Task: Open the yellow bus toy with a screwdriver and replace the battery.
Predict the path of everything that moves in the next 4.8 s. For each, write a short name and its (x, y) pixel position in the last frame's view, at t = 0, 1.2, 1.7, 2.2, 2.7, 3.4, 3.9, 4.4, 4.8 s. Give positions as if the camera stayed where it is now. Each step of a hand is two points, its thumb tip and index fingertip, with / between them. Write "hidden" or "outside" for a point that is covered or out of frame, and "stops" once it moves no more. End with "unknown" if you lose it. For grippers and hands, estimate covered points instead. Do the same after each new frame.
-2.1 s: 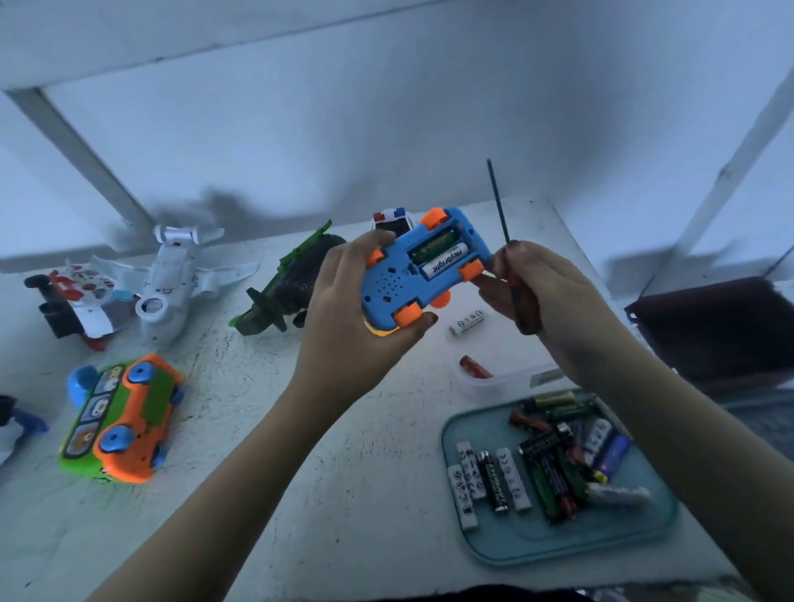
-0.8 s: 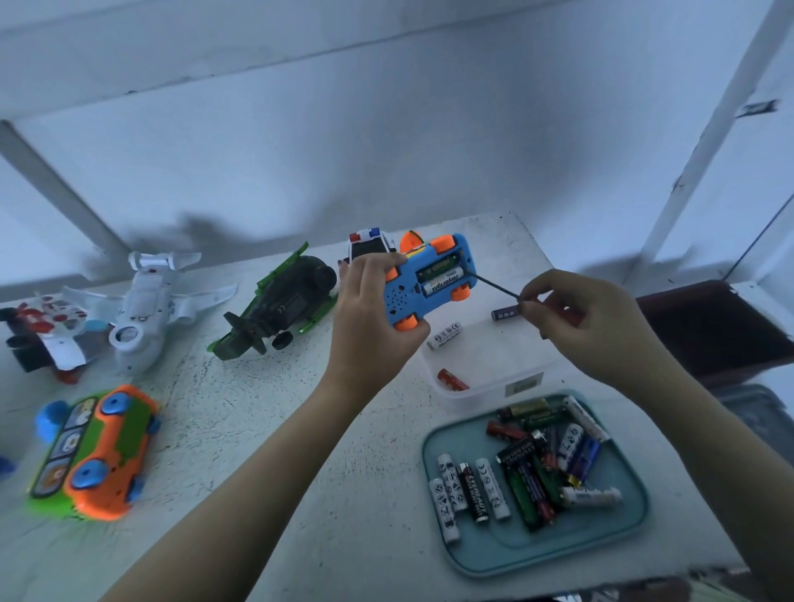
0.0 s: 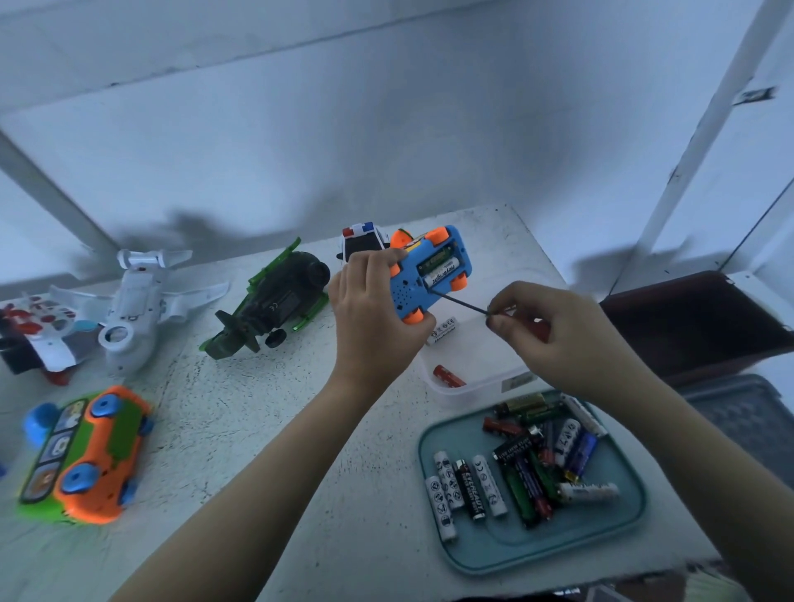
yellow toy bus with blue base: (427, 272) (430, 270) (430, 275) (426, 260) (436, 271) (437, 271) (431, 262) (414, 266) (333, 312)
red-handled screwdriver: (494, 315) (532, 296) (528, 300) (543, 302) (530, 282) (501, 311) (468, 327) (492, 347) (427, 405)
white battery with bold logo: (442, 271) (445, 267) (444, 273) (539, 325) stops
dark green battery: (435, 259) (439, 257) (439, 263) (437, 261) (447, 257) (445, 257) (444, 258) (496, 311) (540, 357)
left hand: (421, 309)/(399, 260) (420, 310)/(404, 257) (419, 312)/(402, 260) (399, 300)/(404, 254) (425, 311)/(408, 255) (425, 310)/(405, 255) (419, 307)/(418, 258) (393, 309)/(400, 263) (363, 339)/(299, 323)
right hand: (489, 317)/(489, 324) (528, 294)/(523, 298) (523, 299)/(520, 311) (539, 298)/(537, 313) (523, 283)/(522, 294) (494, 315)/(492, 320) (459, 327)/(467, 333) (487, 342)/(485, 355) (400, 384)/(424, 391)

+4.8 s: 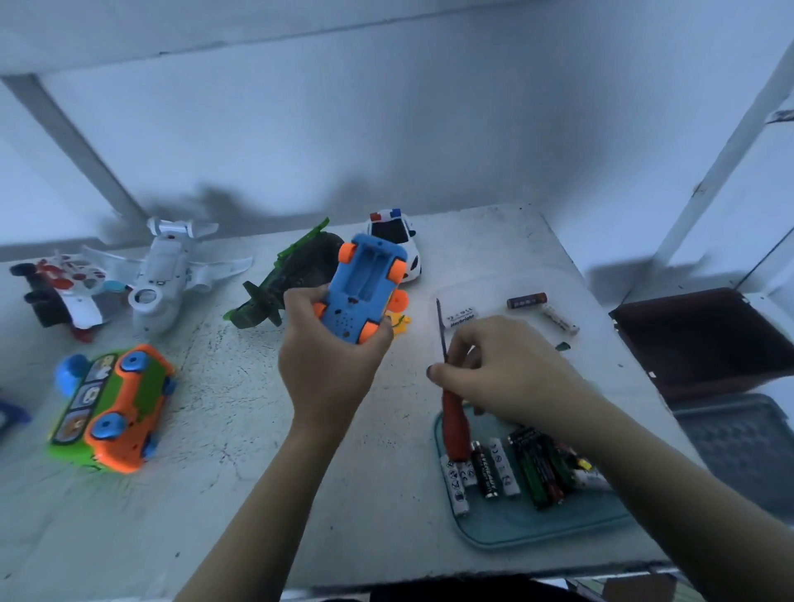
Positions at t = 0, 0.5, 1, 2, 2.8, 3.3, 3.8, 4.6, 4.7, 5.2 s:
yellow toy bus with blue base: (362, 288) (329, 362) (324, 385) (325, 393) (327, 391) (330, 392) (331, 391) (324, 395) stops
red-handled screwdriver: (448, 385) (401, 415) stops
white battery with black characters: (454, 485) (454, 485) (452, 476) (361, 358) (334, 356) (339, 365) (337, 365) (333, 374) (332, 372) (331, 363)
white battery with black characters: (468, 472) (468, 472) (468, 472) (468, 472) (468, 472) (468, 472) (462, 463) (312, 372) stops
left hand: (389, 318)/(330, 296) (367, 380)/(306, 350) (349, 421)/(296, 364) (363, 437)/(289, 362) (362, 435)/(290, 361) (367, 439)/(295, 363) (365, 441)/(297, 366) (362, 442)/(289, 364) stops
right hand: (425, 361)/(447, 370) (372, 395)/(411, 396) (436, 499)/(430, 434) (352, 369)/(350, 355) (320, 360)/(324, 333) (341, 364)/(337, 346) (438, 451)/(460, 423) (315, 366)/(313, 358) (314, 377)/(308, 370) (314, 383)/(307, 334)

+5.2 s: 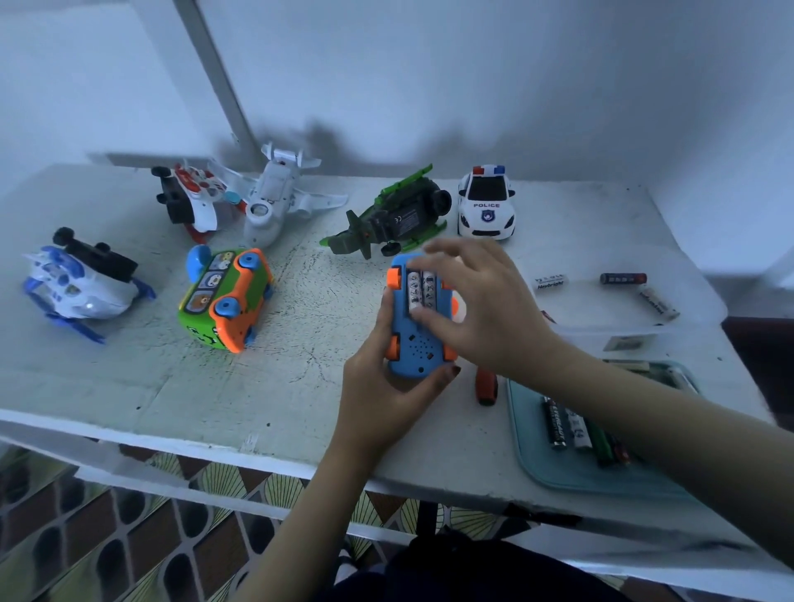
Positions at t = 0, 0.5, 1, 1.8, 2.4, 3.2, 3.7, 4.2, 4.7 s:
yellow toy bus with blue base: (418, 315) (416, 315) (414, 314) (387, 289) (387, 282) stops
white battery with black characters: (429, 290) (423, 285) (419, 286) (389, 267) (388, 261) hidden hidden hidden hidden
white battery with black characters: (414, 290) (408, 287) (404, 288) (374, 268) (374, 262) hidden hidden hidden hidden
yellow battery cover: (483, 280) (483, 280) (483, 280) (456, 275) (402, 216) (378, 249) (375, 248) stops
left hand: (451, 364)/(390, 285) (450, 364)/(384, 284) (451, 363)/(381, 283) (434, 325)/(359, 262) (419, 317)/(351, 264) (418, 316)/(355, 264) (417, 316)/(358, 263) (417, 317)/(363, 267) (418, 317)/(366, 265)
right hand: (414, 303)/(413, 260) (405, 308)/(431, 242) (408, 307)/(425, 248) (465, 274)/(467, 266) (424, 222)/(421, 205) (402, 256)/(410, 237) (396, 252)/(411, 237) (381, 275)/(397, 244) (431, 239)/(426, 245)

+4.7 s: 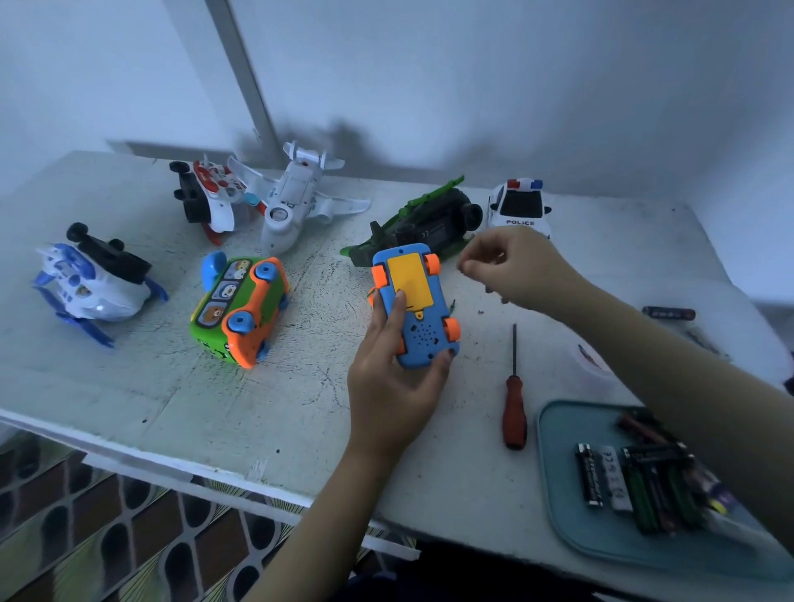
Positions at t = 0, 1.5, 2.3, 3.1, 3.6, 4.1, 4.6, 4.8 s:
red-handled screwdriver: (514, 386) (514, 386) (514, 386) (514, 386) (514, 386) (514, 386) (509, 319) (492, 262)
tiny metal screw: hidden (440, 277) (415, 307) stops
right hand: (462, 259)/(457, 267) (439, 278)/(442, 283) (419, 305)/(422, 309) (422, 305)/(422, 307) (421, 306)/(424, 295) (482, 327)/(515, 348) (503, 318)/(531, 335) (482, 277)/(487, 298)

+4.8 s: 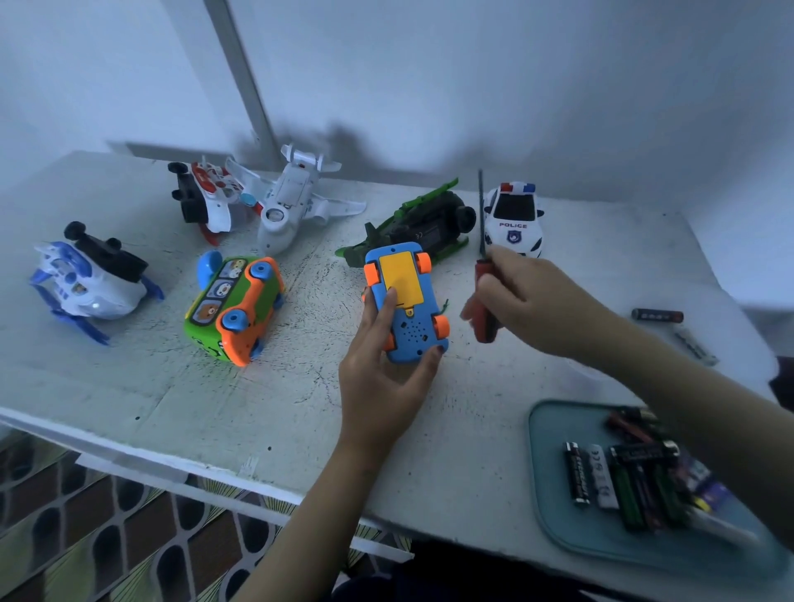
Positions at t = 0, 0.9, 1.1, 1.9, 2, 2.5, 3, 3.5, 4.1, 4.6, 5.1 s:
red-handled screwdriver: (483, 263) (466, 222) (454, 241) (437, 254) (437, 254) (434, 258) (430, 260) (422, 261) (411, 260) (412, 259) (414, 253)
right hand: (472, 277)/(478, 298) (473, 210)/(478, 182) (457, 221)/(463, 165) (438, 236)/(432, 190) (437, 236)/(431, 189) (435, 243)/(427, 193) (432, 233)/(415, 190) (431, 225)/(401, 192) (419, 203)/(384, 197) (383, 215)/(377, 195) (398, 204)/(388, 172)

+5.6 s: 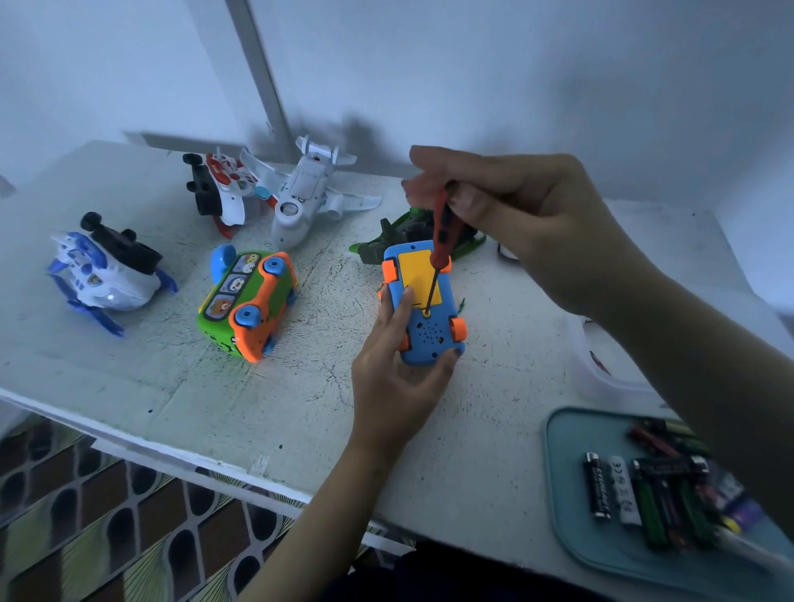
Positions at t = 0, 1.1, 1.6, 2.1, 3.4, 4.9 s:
red-handled screwdriver: (440, 252) (458, 253) (435, 262) (442, 254) (443, 260) (431, 266)
right hand: (454, 198)/(427, 141) (444, 189)/(431, 175) (422, 238)/(405, 186) (456, 184)/(422, 192) (413, 200)/(444, 220) (395, 185)/(437, 224)

